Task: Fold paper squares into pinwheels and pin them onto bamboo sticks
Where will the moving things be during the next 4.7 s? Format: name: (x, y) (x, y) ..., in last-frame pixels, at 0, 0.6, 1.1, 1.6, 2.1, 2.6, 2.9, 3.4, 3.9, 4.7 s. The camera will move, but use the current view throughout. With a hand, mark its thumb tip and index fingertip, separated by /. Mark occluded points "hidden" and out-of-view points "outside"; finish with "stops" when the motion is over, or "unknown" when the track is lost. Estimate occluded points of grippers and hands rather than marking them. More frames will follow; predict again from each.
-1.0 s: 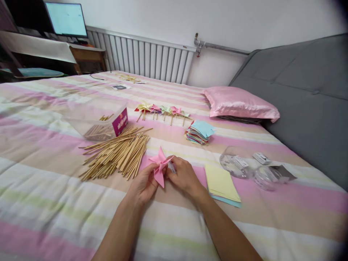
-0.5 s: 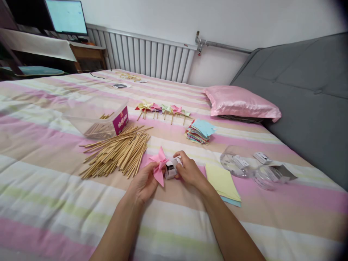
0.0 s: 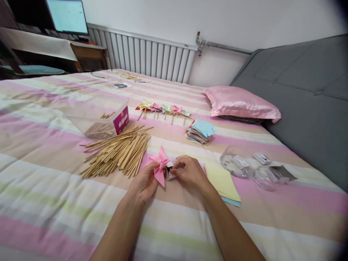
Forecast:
small white thumbtack box: (170, 170) (172, 170) (173, 170) (173, 169) (173, 170) (172, 169) (170, 165) (177, 157) (182, 153) (185, 151)
bunch of silver thumbtacks: hidden hidden (171, 172) (172, 173) (172, 171) (171, 169) (171, 166) (171, 160) (172, 159) (176, 158)
right hand: (173, 170)/(172, 171) (172, 176)/(172, 173) (170, 181)/(168, 166) (170, 181)/(168, 170) (168, 186)/(165, 164) (167, 182)/(167, 164) (170, 168)/(170, 163) (182, 151)/(181, 155) (188, 150)/(179, 150) (191, 150)/(188, 147)

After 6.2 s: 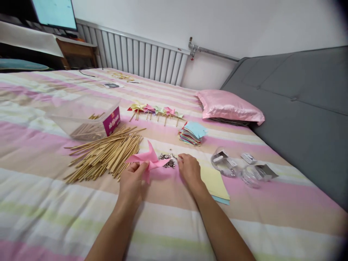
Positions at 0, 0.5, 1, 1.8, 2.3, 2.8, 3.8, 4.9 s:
pink paper pinwheel: (150, 161) (152, 162) (151, 162) (152, 162) (153, 162) (154, 163) (156, 164) (159, 165)
single silver thumbtack: hidden hidden hidden hidden (176, 165) (161, 166) (157, 168) hidden
left hand: (150, 162)/(149, 165) (151, 164)/(150, 171) (150, 163)/(148, 172) (151, 163)/(150, 171) (151, 163)/(149, 172) (154, 165)/(151, 175) (159, 166)/(155, 171) (159, 167)/(158, 169)
right hand: (180, 160)/(177, 158) (179, 161)/(176, 163) (183, 163)/(177, 162) (182, 162)/(176, 162) (180, 166)/(176, 167) (164, 166)/(163, 168) (160, 166)/(160, 169) (158, 167)/(155, 165)

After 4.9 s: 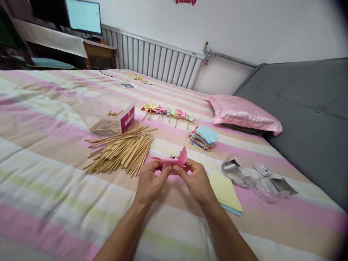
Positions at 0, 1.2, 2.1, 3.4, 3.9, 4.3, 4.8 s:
pink paper pinwheel: (173, 164) (175, 167) (183, 164) (207, 155) (208, 156) (194, 160) (199, 169)
bamboo stick: hidden hidden hidden (181, 150) (188, 164) (179, 162) (179, 170)
left hand: (173, 166)/(171, 169) (176, 168)/(169, 177) (143, 165)/(141, 168) (167, 165)/(165, 168) (176, 175)/(175, 178) (177, 169)/(178, 174) (177, 170)/(182, 170)
right hand: (173, 166)/(170, 164) (178, 168)/(175, 168) (183, 163)/(180, 162) (207, 154)/(204, 151) (208, 155)/(203, 154) (194, 157)/(190, 157) (200, 164)/(199, 163)

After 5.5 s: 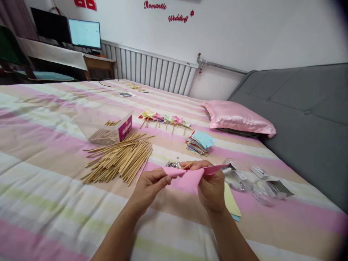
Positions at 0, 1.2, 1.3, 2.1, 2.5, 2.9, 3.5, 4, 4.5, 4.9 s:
pink paper pinwheel: (191, 175) (195, 170) (195, 170) (199, 171) (195, 164) (181, 150) (184, 149) (190, 155) (188, 152) (197, 156)
single silver thumbtack: hidden hidden hidden hidden hidden (181, 150) (183, 150) (189, 155) (187, 153) (177, 150)
bamboo stick: (173, 178) hidden hidden (177, 180) (177, 179) (174, 168) (176, 169) (179, 173) (176, 171) (183, 174)
left hand: (172, 178)/(178, 175) (173, 180)/(175, 187) (173, 180)/(175, 186) (175, 183)/(177, 191) (177, 181)/(177, 192) (174, 174)/(178, 175) (176, 175)/(178, 175) (178, 176)/(180, 181) (176, 175)/(180, 178) (182, 179)/(184, 180)
right hand: (192, 172)/(191, 170) (193, 170)/(189, 164) (193, 170)/(189, 164) (195, 169)/(193, 167) (194, 166)/(193, 162) (200, 155)/(196, 152) (185, 164)/(188, 165) (204, 154)/(202, 153) (191, 163)/(191, 157) (194, 158)/(195, 159)

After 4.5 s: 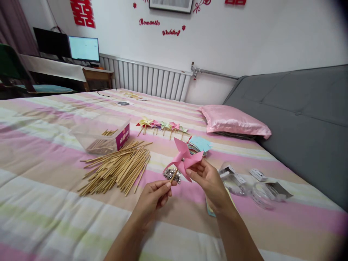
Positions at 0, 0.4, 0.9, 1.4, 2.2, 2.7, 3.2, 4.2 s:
pink paper pinwheel: (183, 159) (192, 163) (190, 164) (155, 151) (173, 128) (191, 120) (185, 125) (183, 130)
single silver thumbtack: (183, 159) (173, 157) (163, 154) (154, 151) (167, 127) hidden hidden hidden
bamboo stick: (173, 178) (179, 182) (178, 182) (160, 182) (173, 153) (189, 130) (183, 133) (182, 137)
left hand: (173, 183)/(177, 185) (179, 187)/(182, 188) (179, 186)/(181, 190) (162, 175)/(164, 174) (156, 175)/(159, 173) (157, 180)/(161, 179) (160, 182)/(165, 182) (153, 178)/(156, 176)
right hand: (187, 170)/(188, 164) (190, 164)/(191, 166) (189, 164)/(191, 170) (167, 187)/(168, 185) (165, 165)/(167, 166) (184, 135)/(187, 135) (180, 134)/(184, 135) (174, 149)/(172, 147)

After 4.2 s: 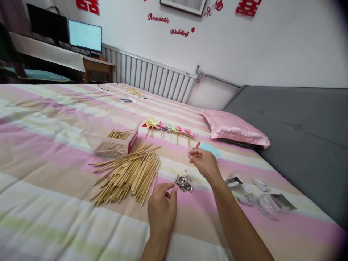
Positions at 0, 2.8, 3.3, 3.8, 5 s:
right hand: (191, 156)/(188, 154) (201, 184)/(195, 173) (200, 184)/(193, 174) (208, 181)/(203, 173) (235, 197)/(226, 191)

